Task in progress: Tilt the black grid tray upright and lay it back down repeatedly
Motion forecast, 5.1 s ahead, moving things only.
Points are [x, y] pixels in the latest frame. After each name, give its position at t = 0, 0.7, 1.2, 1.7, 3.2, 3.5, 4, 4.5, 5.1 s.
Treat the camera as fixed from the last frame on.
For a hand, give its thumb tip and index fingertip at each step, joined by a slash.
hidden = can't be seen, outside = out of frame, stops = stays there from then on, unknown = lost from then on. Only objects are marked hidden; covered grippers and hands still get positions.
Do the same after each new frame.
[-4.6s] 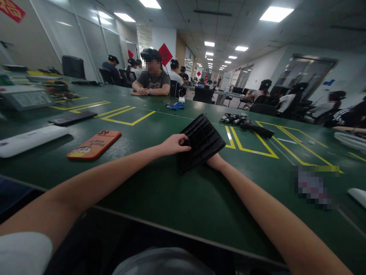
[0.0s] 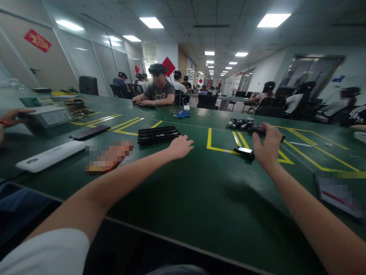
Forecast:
black grid tray: [158, 135] [158, 135] hidden hidden [215, 152] stops
right hand: [257, 133]/[263, 121] [245, 154]/[245, 148] [240, 153]/[241, 148] [240, 153]/[239, 149] [210, 159]/[205, 149] [211, 158]/[205, 148] [211, 159]/[203, 150] [211, 158]/[205, 147] [208, 160]/[203, 148]

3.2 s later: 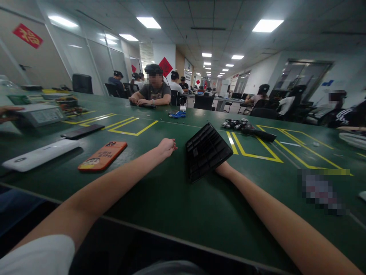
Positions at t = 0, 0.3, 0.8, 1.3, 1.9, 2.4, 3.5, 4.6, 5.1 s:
black grid tray: [208, 151] [208, 152] [209, 152] [208, 152] [208, 152] [161, 134] [159, 136] [160, 136] [198, 143]
small black stapler: hidden hidden hidden hidden hidden [236, 150] hidden [237, 152] [214, 151]
left hand: [176, 143]/[178, 139] [184, 144]/[184, 145] [197, 152]/[194, 152] [196, 151]/[193, 154] [198, 159]/[196, 151] [163, 136]/[155, 138] [202, 164]/[202, 161] [159, 138]/[152, 139] [190, 146]/[186, 145]
right hand: [203, 158]/[199, 149] [204, 157]/[199, 147] [204, 158]/[197, 149] [204, 158]/[199, 147] [201, 159]/[197, 147] [234, 150]/[234, 144] unknown

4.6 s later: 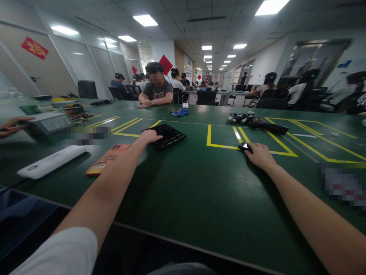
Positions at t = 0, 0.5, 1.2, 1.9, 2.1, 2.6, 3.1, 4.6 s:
black grid tray: [164, 136] [204, 141] [218, 152] [213, 151] [213, 151] [213, 151] [213, 151] [160, 136]
small black stapler: [246, 147] [221, 148] hidden hidden hidden hidden hidden [247, 147]
left hand: [162, 137]/[156, 139] [195, 144]/[190, 143] [207, 155]/[203, 150] [188, 143]/[187, 144] [200, 148]/[198, 148] [201, 151]/[200, 149] [202, 148]/[196, 154] [162, 136]/[153, 138]
right hand: [246, 149]/[247, 144] [216, 153]/[215, 144] [212, 159]/[207, 151] [209, 158]/[201, 146] [208, 158]/[200, 147] [209, 158]/[201, 152] [209, 158]/[201, 150] [247, 148]/[246, 143]

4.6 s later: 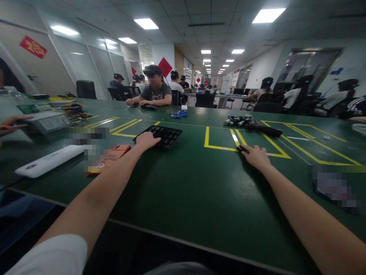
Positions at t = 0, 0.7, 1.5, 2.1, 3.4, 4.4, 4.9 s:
black grid tray: [159, 137] [159, 138] [159, 138] [161, 139] [211, 153] stops
small black stapler: [243, 149] [252, 154] [244, 151] [242, 149] hidden hidden hidden
left hand: [161, 137]/[152, 139] [195, 158]/[200, 155] [178, 136]/[177, 139] [161, 142]/[155, 143] [189, 149]/[187, 149] [196, 157]/[201, 157] [200, 152]/[196, 155]
right hand: [243, 150]/[242, 145] [220, 153]/[218, 144] [243, 151]/[246, 148] [242, 151]/[243, 147] [208, 163]/[201, 149] stops

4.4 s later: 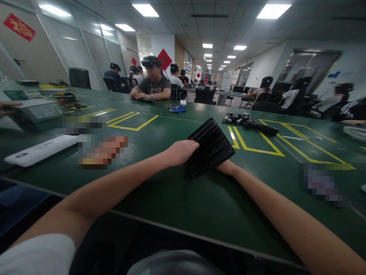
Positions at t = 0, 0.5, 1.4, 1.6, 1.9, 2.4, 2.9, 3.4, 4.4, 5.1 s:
black grid tray: [209, 148] [209, 149] [196, 135] [164, 128] [158, 128] [159, 128] [159, 128] [159, 128] [203, 134] [212, 144]
small black stapler: hidden hidden [217, 143] [240, 142] [241, 145] [244, 147] [244, 147] [244, 147] [217, 144] hidden
left hand: [193, 152]/[198, 152] [197, 147]/[194, 150] [188, 140]/[183, 136] [169, 130]/[161, 132] [163, 124]/[158, 125] [199, 151]/[202, 145] [206, 155]/[203, 150] [178, 131]/[178, 131] [194, 137]/[190, 136] [195, 140]/[194, 138]
right hand: [203, 157]/[196, 146] [204, 157]/[197, 145] [216, 148]/[213, 138] [235, 143]/[235, 139] [234, 144]/[237, 139] [200, 156]/[202, 148] [237, 147]/[239, 143] [236, 147]/[238, 143] [210, 148]/[211, 140] [207, 149]/[204, 138]

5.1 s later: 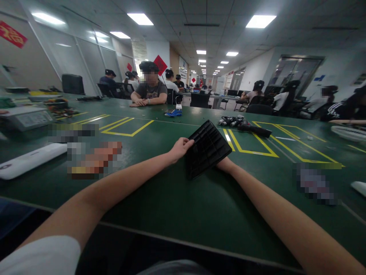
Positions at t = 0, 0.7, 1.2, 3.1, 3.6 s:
black grid tray: [208, 148] [208, 148] [207, 149] [151, 132] [150, 133]
left hand: [191, 144]/[189, 142] [194, 150]/[194, 149] [197, 148]/[194, 149] [157, 131]/[148, 133] [187, 145]/[193, 142]
right hand: [203, 153]/[199, 142] [202, 153]/[198, 143] [203, 154]/[199, 145] [235, 147]/[239, 146] [197, 153]/[200, 147]

